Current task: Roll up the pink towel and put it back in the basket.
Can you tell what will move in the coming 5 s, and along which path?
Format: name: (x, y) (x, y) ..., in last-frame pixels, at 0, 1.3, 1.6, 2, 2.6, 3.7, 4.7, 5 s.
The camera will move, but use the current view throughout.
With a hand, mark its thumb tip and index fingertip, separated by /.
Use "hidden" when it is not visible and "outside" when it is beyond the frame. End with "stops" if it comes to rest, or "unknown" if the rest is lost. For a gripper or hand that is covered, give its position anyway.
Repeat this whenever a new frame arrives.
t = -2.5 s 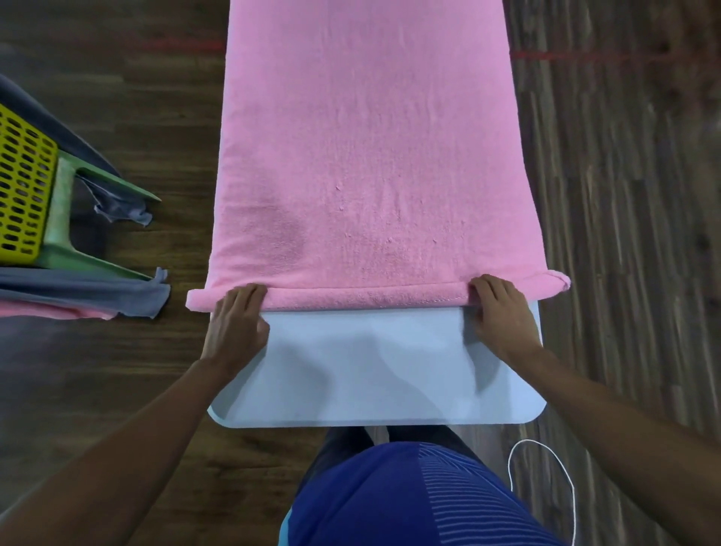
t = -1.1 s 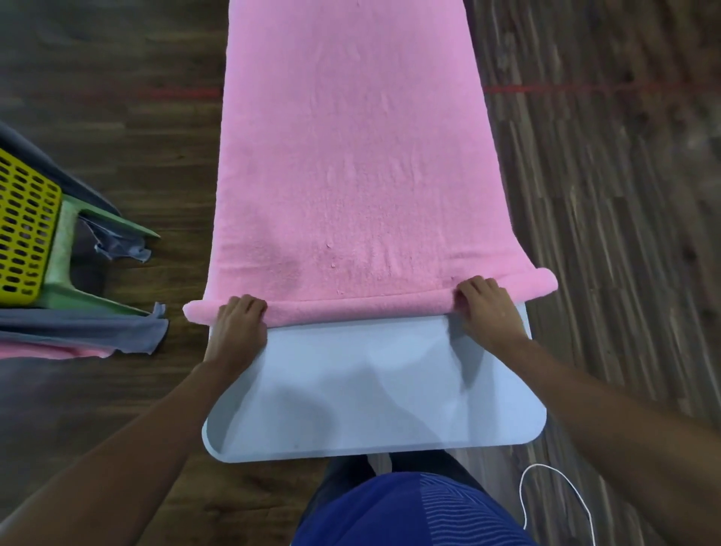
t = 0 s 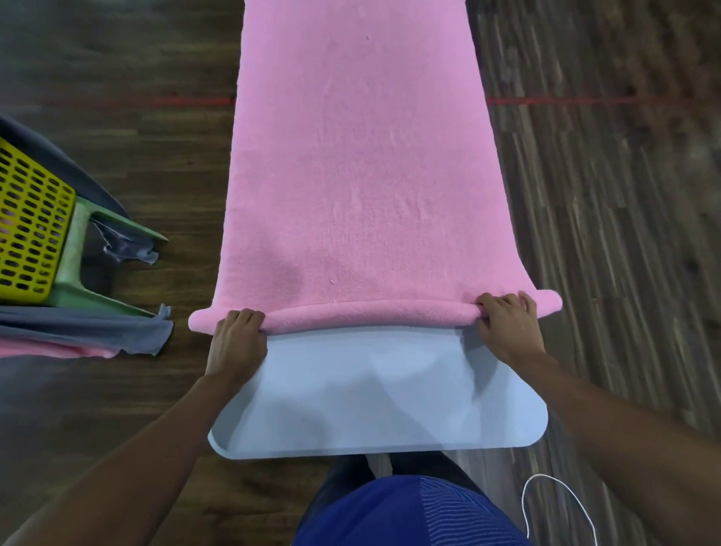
pink towel: (366, 180) (363, 179) (365, 182) (363, 183) (364, 185) (365, 194) (367, 206) (367, 208)
left hand: (254, 335)/(257, 329) (246, 352)/(251, 329) (250, 322)/(248, 326) (251, 347)/(254, 323) (251, 340)/(258, 312) (255, 305)/(254, 296) (263, 325)/(262, 310) (255, 310)/(256, 292)
right hand: (487, 320)/(485, 309) (479, 339)/(474, 312) (474, 307)/(474, 305) (476, 334)/(467, 308) (474, 329)/(468, 300) (468, 304)/(469, 285) (467, 314)/(464, 294) (468, 293)/(469, 285)

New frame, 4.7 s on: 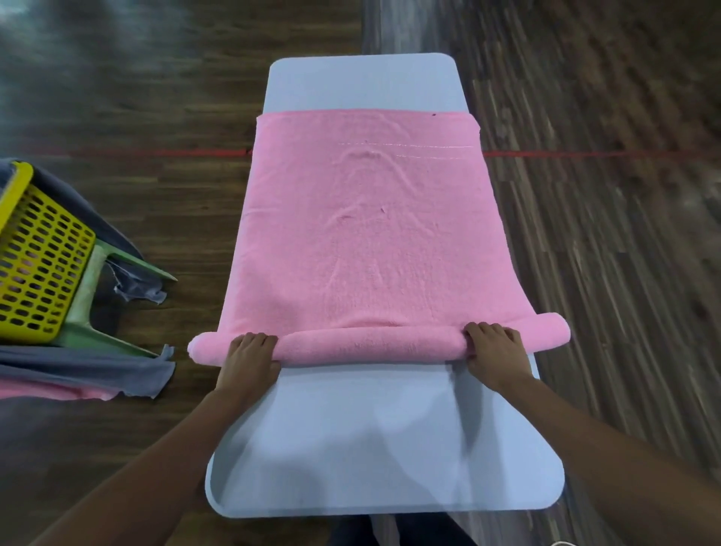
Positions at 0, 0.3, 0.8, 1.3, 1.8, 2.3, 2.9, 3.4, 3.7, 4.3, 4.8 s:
pink towel: (374, 253) (375, 256) (374, 270) (376, 273) (377, 279) (380, 293) (377, 297) (378, 309) (376, 304) (377, 325) (379, 326)
left hand: (269, 369)/(269, 354) (263, 355)/(265, 336) (268, 355)/(268, 343) (282, 371)/(275, 361) (270, 389)/(275, 353) (277, 367)/(277, 345) (273, 359)/(275, 341) (279, 359)/(278, 335) (272, 374)/(279, 338) (284, 369)/(283, 345) (275, 345)/(278, 328)
right hand: (475, 361)/(470, 340) (475, 340)/(475, 331) (464, 359)/(465, 339) (473, 371)/(470, 350) (473, 382)/(469, 342) (473, 356)/(475, 345) (477, 352)/(475, 339) (469, 345)/(469, 327) (462, 368)/(466, 335) (457, 368)/(461, 342) (462, 348)/(467, 328)

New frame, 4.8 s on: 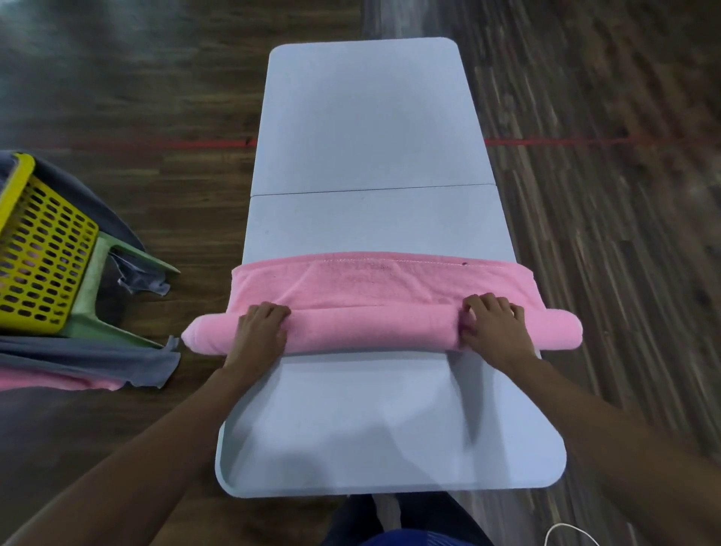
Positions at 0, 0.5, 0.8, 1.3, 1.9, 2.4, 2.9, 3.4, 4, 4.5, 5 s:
pink towel: (383, 313) (383, 335) (380, 321) (381, 316) (378, 264) (388, 307) (372, 323) (363, 325) (73, 445) outside outside
left hand: (281, 332)/(283, 316) (287, 352)/(288, 338) (280, 361)/(281, 326) (282, 320)/(279, 310) (324, 304)/(301, 301) (382, 336)/(368, 335) (301, 372)/(280, 342) (283, 383)/(268, 362) outside outside outside
right hand: (466, 333)/(470, 314) (463, 350)/(465, 327) (454, 350)/(465, 317) (461, 315)/(472, 299) (429, 291)/(451, 291) (386, 316)/(418, 323) (348, 354)/(408, 304) (358, 348)/(382, 304) (80, 462)/(92, 410) outside outside

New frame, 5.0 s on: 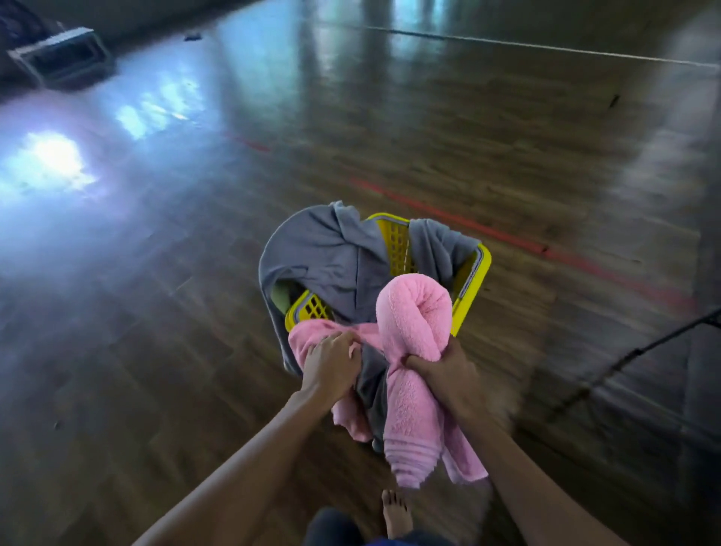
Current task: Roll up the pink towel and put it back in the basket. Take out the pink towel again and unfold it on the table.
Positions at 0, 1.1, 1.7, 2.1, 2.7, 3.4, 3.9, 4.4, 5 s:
pink towel: (415, 351) (387, 298) (377, 290) stops
pink towel: (332, 355) (332, 355) (343, 370) (343, 360) (341, 356) (337, 353) (333, 352) (336, 348) (338, 344)
left hand: (352, 345)/(360, 341) (341, 288)/(347, 286) (330, 310)/(332, 314) (317, 320)/(319, 323) (317, 316)/(314, 319) (312, 318)/(302, 336) (297, 319)/(301, 318) (315, 313)/(306, 318) (328, 308)/(323, 321)
right hand: (404, 357)/(434, 337) (382, 301)/(413, 304) (371, 315)/(380, 320) (343, 346)/(347, 345) (346, 330)/(343, 320) (353, 321)/(349, 318) (345, 322)/(348, 323) (356, 330)/(364, 334) (374, 356)/(384, 353)

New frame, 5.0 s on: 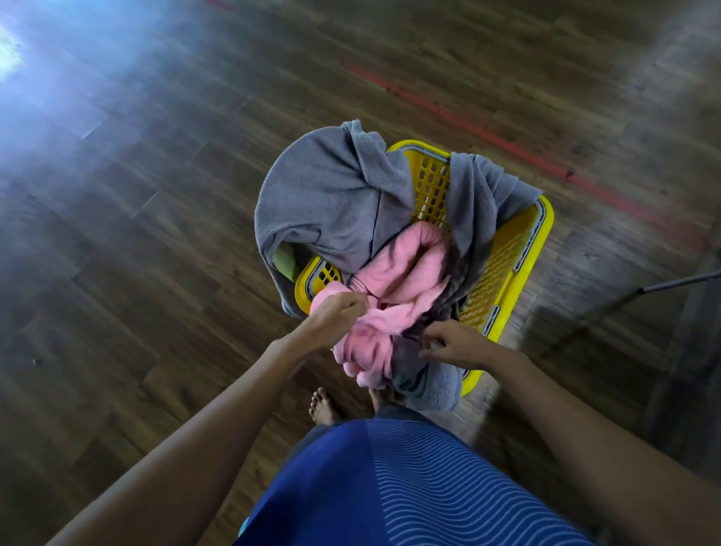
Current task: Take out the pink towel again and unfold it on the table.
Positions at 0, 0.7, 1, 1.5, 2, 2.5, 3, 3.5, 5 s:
pink towel: (367, 332) (360, 333) (352, 332) (338, 340) (334, 352) (317, 361) (302, 354) (280, 340) (273, 318)
left hand: (365, 306)/(358, 323) (339, 291)/(327, 307) (315, 286)/(319, 290) (356, 266)/(344, 278) (349, 281)/(347, 279) (341, 274)/(346, 227) (314, 208)/(324, 203) (153, 173)/(157, 196) (209, 209)/(214, 220)
right hand: (417, 356)/(428, 351) (405, 294)/(402, 296) (405, 283)/(401, 279) (373, 308)/(396, 309) (340, 270)/(361, 262) (357, 253)/(353, 237) (316, 217)/(331, 236) (343, 264)/(370, 279) (337, 231)/(366, 249)

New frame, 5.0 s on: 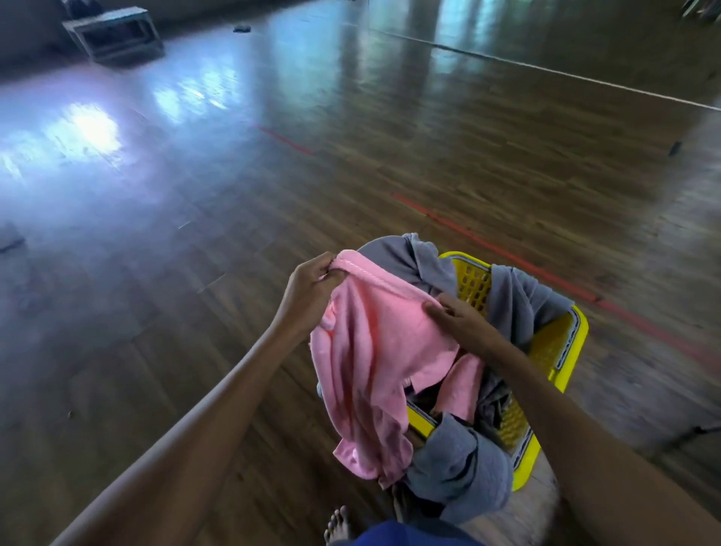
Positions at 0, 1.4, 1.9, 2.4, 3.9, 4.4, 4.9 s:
pink towel: (374, 355) (351, 434) outside outside outside outside outside
left hand: (342, 272)/(341, 281) (287, 329)/(293, 330) (654, 392)/(664, 394) outside outside outside outside
right hand: (420, 301)/(437, 319) (467, 331)/(458, 340) outside unknown

